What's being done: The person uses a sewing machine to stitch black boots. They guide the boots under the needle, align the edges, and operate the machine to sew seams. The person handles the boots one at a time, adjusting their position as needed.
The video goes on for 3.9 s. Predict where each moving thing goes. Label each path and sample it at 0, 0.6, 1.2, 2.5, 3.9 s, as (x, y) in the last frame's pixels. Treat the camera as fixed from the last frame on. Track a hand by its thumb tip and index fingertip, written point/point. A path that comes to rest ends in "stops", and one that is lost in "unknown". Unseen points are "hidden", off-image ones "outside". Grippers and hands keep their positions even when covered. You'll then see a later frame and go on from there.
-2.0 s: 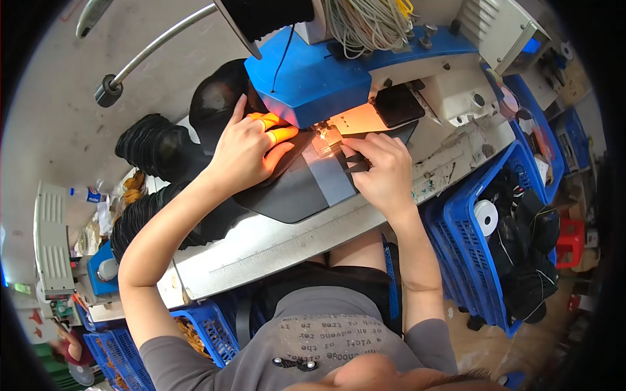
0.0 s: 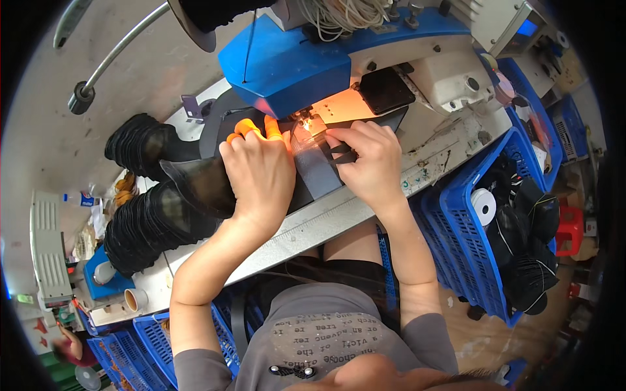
black boot upper: (220, 176) (195, 190) (170, 204) (177, 207) (177, 207)
black boot upper: (168, 147) (168, 147) (168, 147) (158, 112) (207, 105)
thread snips: (344, 153) (305, 135) (312, 136) (323, 142) (318, 140)
left hand: (284, 138)/(266, 136) (272, 152)/(254, 164) (235, 208)/(236, 177) (177, 110)/(176, 120) (275, 145)/(283, 126)
right hand: (337, 148)/(332, 137) (317, 149)/(321, 132) (309, 141)/(314, 123) (316, 150)/(325, 137) (310, 136)/(309, 121)

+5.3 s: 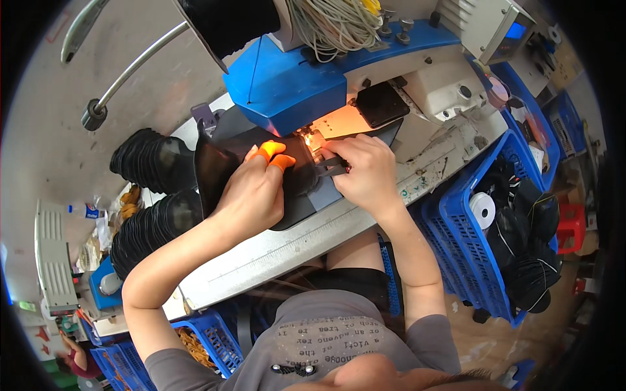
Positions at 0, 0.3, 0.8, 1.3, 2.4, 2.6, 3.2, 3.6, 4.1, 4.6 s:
black boot upper: (235, 168) (223, 156) (214, 165) (213, 169) (223, 182) (223, 183) (228, 185) stops
thread snips: (333, 166) (334, 167) (336, 166) (336, 166) (314, 168) (315, 170) (328, 158) (334, 200) (337, 209) (339, 204)
left hand: (279, 179)/(287, 159) (278, 171)/(279, 152) (280, 152)/(271, 138) (278, 146)/(264, 134) (281, 188)/(281, 161) (283, 193)/(288, 168) (286, 211)/(296, 187) (291, 210)/(300, 184) stops
right hand: (338, 162)/(329, 152) (330, 157)/(330, 150) (340, 163)/(331, 152) (336, 160)/(330, 149) (326, 166)/(308, 152) (327, 167)/(313, 155) (334, 160)/(323, 141) (342, 196)/(320, 184) (346, 202)/(322, 194) (345, 199)/(324, 192)

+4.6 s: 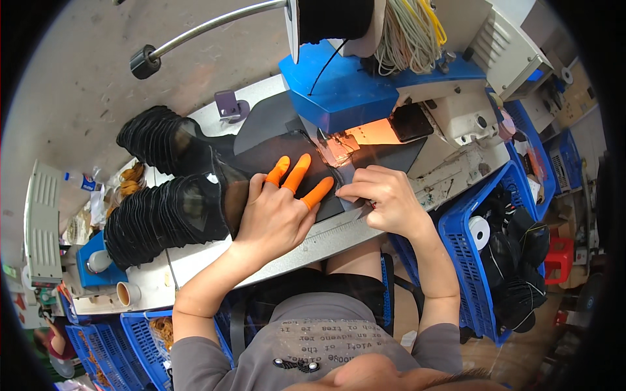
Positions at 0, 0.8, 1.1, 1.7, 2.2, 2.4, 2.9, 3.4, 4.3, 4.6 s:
black boot upper: (256, 171) (263, 152) (257, 137) (279, 153) (276, 154) (274, 152) (311, 157) (259, 140) (254, 149) (252, 150)
thread snips: (360, 207) (347, 184) (338, 178) (338, 175) (338, 176) (336, 174) (336, 176) stops
spool of black cord: (335, 18) (335, 18) (335, 18) (335, 18) (332, 5) (327, 4) (317, 5) stops
left hand: (313, 207)/(327, 182) (312, 179)/(311, 150) (312, 165)/(315, 141) (325, 31)/outside (341, 12)/outside outside (332, 119)/(338, 101) (307, 167)/(310, 142) (311, 133)/(306, 129) (306, 131)/(304, 128)
right hand: (366, 203)/(349, 194) (349, 181)/(340, 165) (343, 177)/(335, 157) (343, 177)/(335, 154) (343, 176)/(334, 153) (342, 175)/(335, 151) (341, 179)/(335, 152) (338, 174)/(334, 153) (343, 183)/(338, 155) (342, 181)/(339, 155)

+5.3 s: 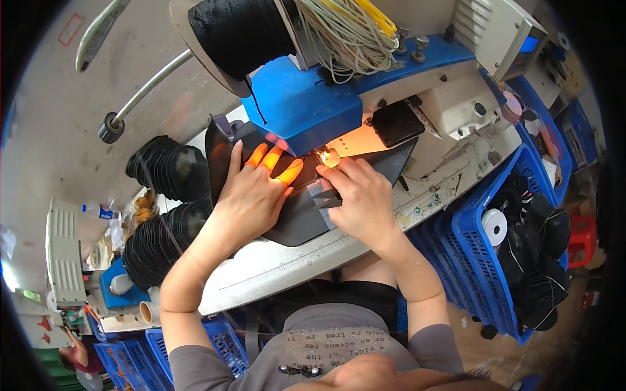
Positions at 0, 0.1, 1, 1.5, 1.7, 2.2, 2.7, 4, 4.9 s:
black boot upper: (240, 168) (239, 169) (250, 180) (249, 182) (246, 182) (240, 193) (259, 201) (253, 200) (240, 232)
thread snips: (328, 198) (329, 199) (353, 202) (357, 207) (358, 206) (357, 206) (355, 206) hidden (308, 255)
left hand: (283, 191)/(293, 167) (279, 188)/(297, 163) (273, 189)/(299, 166) (267, 186)/(300, 163) (268, 184)/(299, 160) (282, 191)/(294, 164) (292, 198)/(300, 167) (293, 202)/(287, 182) (274, 269)/(272, 252)
right hand: (331, 192)/(325, 171) (332, 193)/(325, 171) (353, 194)/(343, 177) (353, 190)/(348, 177) (353, 189)/(348, 178) (353, 190)/(347, 179) (352, 190)/(346, 178) (336, 172)/(333, 157) (292, 259)/(278, 243)

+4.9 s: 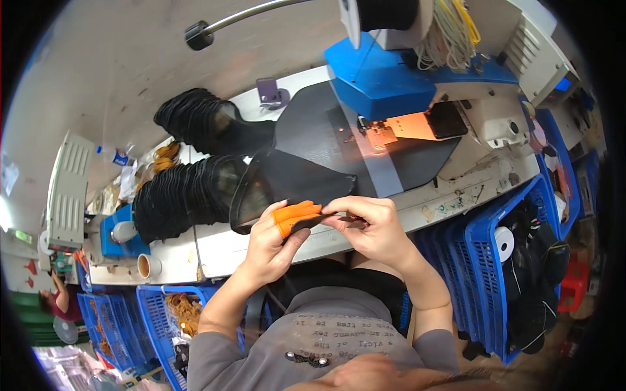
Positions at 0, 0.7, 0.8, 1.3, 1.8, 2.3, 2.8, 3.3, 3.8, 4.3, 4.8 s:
black boot upper: (286, 188) (275, 203) (277, 203) (295, 237) (304, 254) (247, 187) (211, 194) (216, 192) (219, 194) (228, 192) (226, 194)
thread snips: (352, 221) (359, 240) (359, 235) (359, 235) (364, 242) (342, 251) (343, 248) (326, 245) (313, 219) hidden hidden
left hand: (309, 232)/(313, 214) (294, 245)/(290, 236) (270, 248)/(269, 243) (268, 230)/(259, 242) (292, 272)/(297, 238) (300, 199)/(272, 170) (253, 186)/(248, 163) (262, 192)/(251, 171) (262, 190)/(255, 174) (145, 216)/(134, 214) (151, 183)/(151, 185)
right hand: (334, 223)/(325, 204) (326, 239)/(328, 220) (324, 239)/(326, 217) (328, 233)/(345, 244) (333, 245)/(336, 245) (325, 249)/(325, 251) (326, 247)/(333, 253) (310, 246)/(320, 251) (309, 215)/(295, 208) (261, 193)/(256, 169) (256, 199)/(253, 172)

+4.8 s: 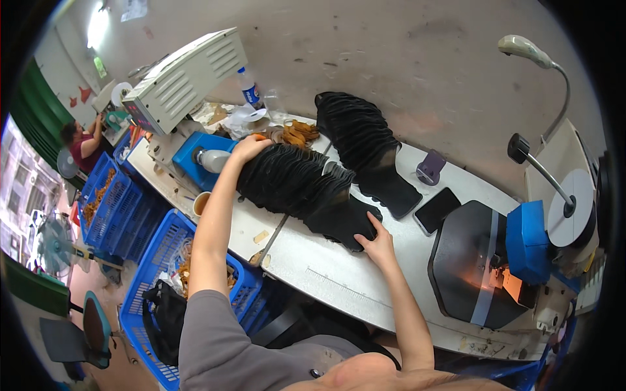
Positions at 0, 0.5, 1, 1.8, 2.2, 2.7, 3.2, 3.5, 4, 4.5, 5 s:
black boot upper: (342, 217) (318, 204) (311, 187) (337, 204) stops
black boot upper: (387, 183) (387, 183) (387, 183) (387, 183) (387, 175) (460, 187) (463, 239) (460, 234) (465, 222) (474, 207) (480, 200)
thread snips: hidden hidden hidden hidden (383, 281) (427, 344) (477, 313) (484, 293) (486, 288) (485, 289) (482, 293)
stack of black boot uppers: (291, 183) (293, 169) (283, 162) (291, 167) stops
left hand: (271, 141)/(267, 142) (278, 120)/(279, 120) (306, 144)/(307, 125) (360, 216)/(361, 204) (403, 206)/(406, 189) (439, 201)/(447, 192) (456, 295)/(470, 286) (462, 285)/(476, 274) (466, 279)/(479, 267) (463, 266)/(478, 262) (463, 260)/(479, 261)
right hand: (355, 237)/(368, 213) (325, 228)/(343, 205) (312, 204)/(330, 182) (354, 235)/(373, 215) (375, 276)/(378, 268) (418, 329)/(422, 318) (476, 301)/(485, 295) (481, 285)/(487, 286) (484, 279)/(488, 274) (483, 280)/(490, 270) (482, 282)/(488, 276)

